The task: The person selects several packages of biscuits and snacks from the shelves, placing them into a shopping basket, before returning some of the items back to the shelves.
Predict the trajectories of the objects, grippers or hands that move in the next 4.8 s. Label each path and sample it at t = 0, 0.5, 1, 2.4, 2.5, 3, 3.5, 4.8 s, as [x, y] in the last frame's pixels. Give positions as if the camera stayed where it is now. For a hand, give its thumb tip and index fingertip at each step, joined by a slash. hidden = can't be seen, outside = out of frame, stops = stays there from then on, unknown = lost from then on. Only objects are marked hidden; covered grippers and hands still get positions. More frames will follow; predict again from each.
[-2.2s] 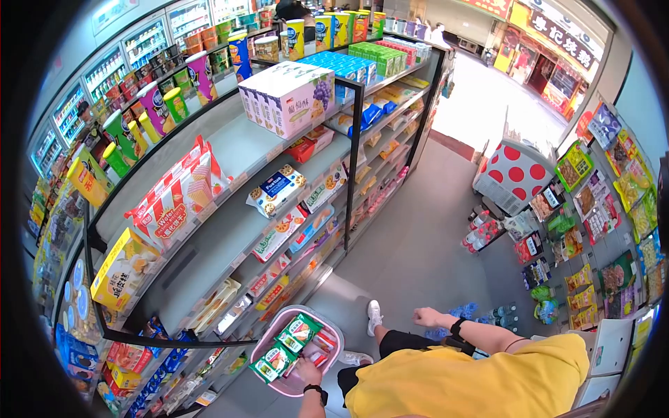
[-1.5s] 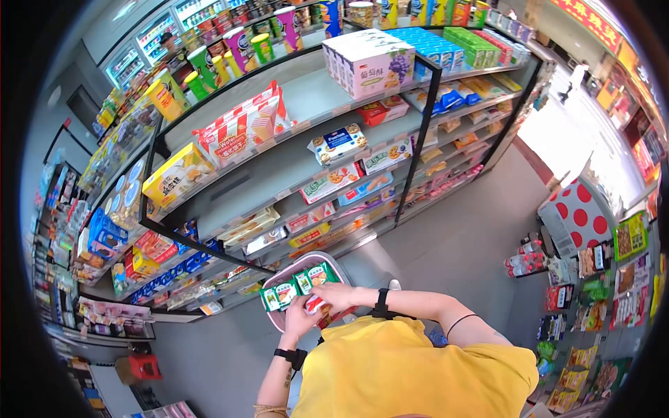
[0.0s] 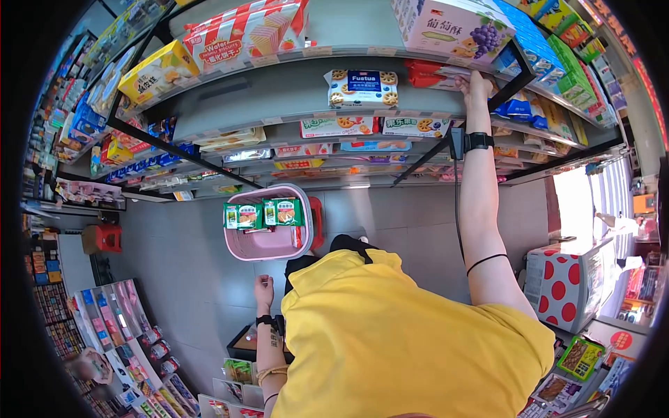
red strawberry pastry pack: [297, 237] [297, 237] [297, 237] [292, 233] [293, 234] [286, 234] [272, 244] [453, 101]
left hand: [270, 278]/[267, 277] [270, 285]/[266, 284] [266, 283]/[262, 282] [293, 244]/[292, 241] [292, 245]/[290, 244] [290, 241]/[284, 233] [267, 255]/[268, 252] [274, 263]/[271, 260]
right hand: [470, 68]/[467, 71] [471, 64]/[481, 66] [470, 65]/[480, 82] [398, 294]/[398, 293] [394, 291]/[394, 288] [379, 274]/[381, 277] [280, 271]/[276, 240] [472, 114]/[482, 107]

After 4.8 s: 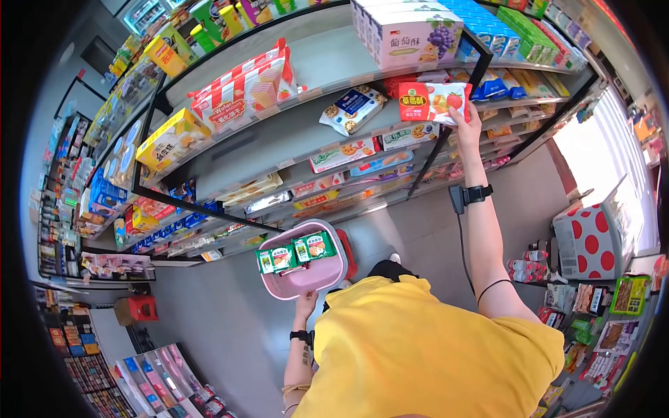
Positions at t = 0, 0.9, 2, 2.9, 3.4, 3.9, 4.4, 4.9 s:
red strawberry pastry pack: [433, 102] [422, 102] [435, 96] [441, 92] [425, 95] [426, 92] [418, 99] [415, 100]
left hand: [316, 293]/[313, 291] [358, 129]/[359, 107] [429, 107]/[431, 74] [432, 104]/[434, 76] [421, 100]/[421, 83] [426, 93]/[417, 72] [413, 74]/[404, 71] [415, 76]/[412, 72]
right hand: [452, 108]/[458, 98] [443, 107]/[450, 97] [598, 175]/[577, 161] [471, 122]/[470, 97] [443, 106]/[465, 83] [448, 107]/[463, 88] [447, 95]/[469, 80] [442, 68]/[447, 71]

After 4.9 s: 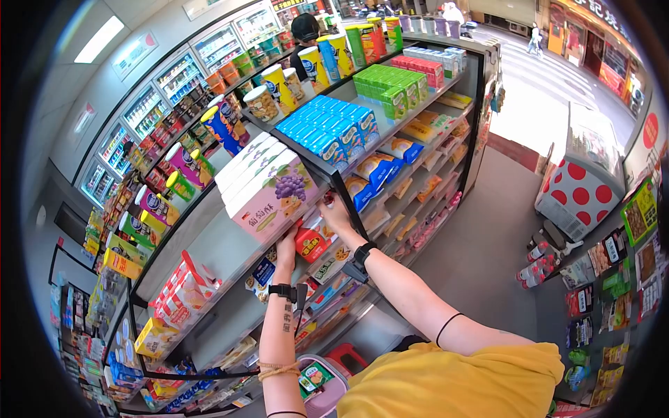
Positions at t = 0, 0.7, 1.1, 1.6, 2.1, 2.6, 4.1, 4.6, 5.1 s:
left hand: [296, 225]/[295, 220] [291, 231]/[281, 228] [333, 341]/[324, 332] outside/[341, 417] outside outside [288, 399]/[273, 403] [286, 403]/[277, 406] [284, 403]/[277, 400]
right hand: [317, 199]/[326, 194] [322, 205]/[335, 189] [329, 279]/[327, 272] [407, 340]/[410, 340] [401, 362]/[402, 363] [424, 374]/[425, 374] [405, 375]/[407, 374] [417, 384]/[418, 385] [368, 368]/[370, 363]

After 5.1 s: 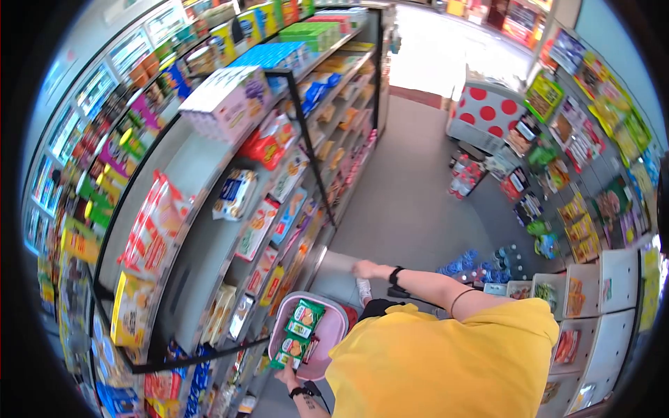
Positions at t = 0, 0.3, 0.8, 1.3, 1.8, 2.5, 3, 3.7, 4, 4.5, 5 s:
blue and white Fustua cookie pack: [234, 194] [234, 194] [234, 194] [234, 194] [234, 194] [234, 194] [236, 187] stops
green scallion cracker pack: [290, 350] [284, 354] [287, 353] [305, 354] [311, 350] [311, 347] [300, 355] [297, 356] [306, 352] [317, 350] [326, 350]
left hand: [290, 359]/[281, 363] [284, 364]/[273, 358] [283, 375]/[273, 368] [301, 371]/[291, 363] [304, 364]/[297, 357] [306, 356]/[298, 351] [297, 364]/[291, 361] [296, 367]/[291, 363] [303, 361]/[300, 358] [317, 355]/[316, 356] [334, 352]/[327, 359]
right hand: [353, 275]/[352, 272] [316, 314]/[309, 308] [295, 348]/[282, 329] [308, 346]/[306, 336] [319, 324]/[318, 317] [369, 283]/[366, 273] [223, 229]/[210, 211] [228, 226]/[218, 212] [352, 294]/[353, 290] [428, 285]/[429, 286] [405, 254]/[403, 255]

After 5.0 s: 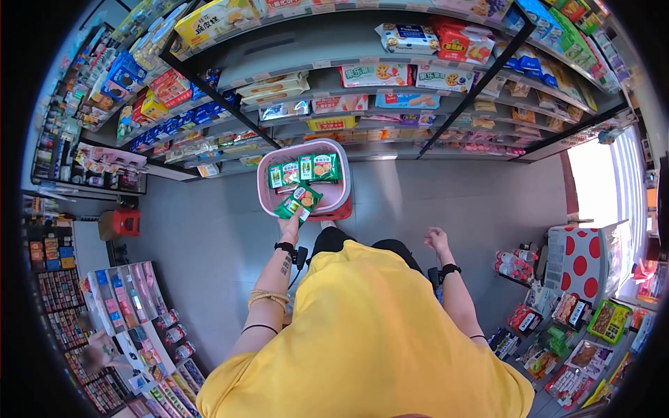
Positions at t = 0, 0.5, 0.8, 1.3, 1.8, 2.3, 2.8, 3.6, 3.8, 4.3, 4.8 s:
green scallion cracker pack: [299, 203] [306, 237] [305, 268] [303, 270] [302, 265] [302, 268] [301, 268] [302, 269] [303, 267] [310, 267] [319, 264]
left hand: [301, 210]/[290, 208] [306, 241]/[302, 243] [306, 268]/[301, 270] [305, 273]/[301, 276] [305, 268]/[300, 271] [304, 271]/[299, 273] [303, 271]/[298, 273] [305, 272]/[299, 275] [306, 271]/[300, 275] [313, 271]/[307, 274] [323, 267]/[317, 269]
right hand: [429, 232]/[428, 230] [437, 256]/[435, 259] [438, 241]/[435, 243] [424, 226]/[422, 229] [429, 238]/[428, 242] [427, 234]/[425, 238] [424, 240]/[424, 242] [425, 240]/[423, 240] [426, 240]/[424, 240] [432, 241]/[429, 241] [441, 241]/[439, 242]

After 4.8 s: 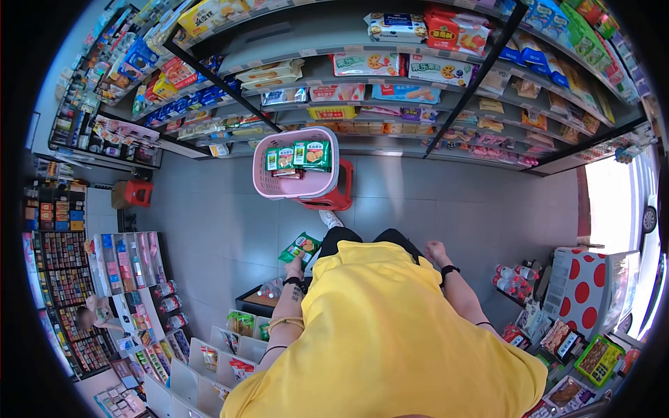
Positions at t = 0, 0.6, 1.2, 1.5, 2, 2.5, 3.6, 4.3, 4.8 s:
green scallion cracker pack: [300, 249] [308, 245] [302, 248] [302, 245] [299, 248] [306, 239] [302, 256] [271, 223] [272, 84]
left hand: [302, 252]/[298, 253] [311, 249]/[306, 251] [306, 252]/[300, 254] [305, 249]/[300, 251] [301, 250]/[296, 252] [307, 242]/[304, 243] [302, 259]/[299, 261] [275, 225]/[266, 227] [248, 100]/[253, 97]
right hand: [427, 242]/[426, 243] [435, 247]/[434, 247] [432, 246]/[432, 246] [432, 248]/[431, 249] [431, 246]/[430, 246] [437, 250]/[435, 250] [431, 242]/[429, 243] [439, 242]/[438, 247] [437, 199]/[436, 201]

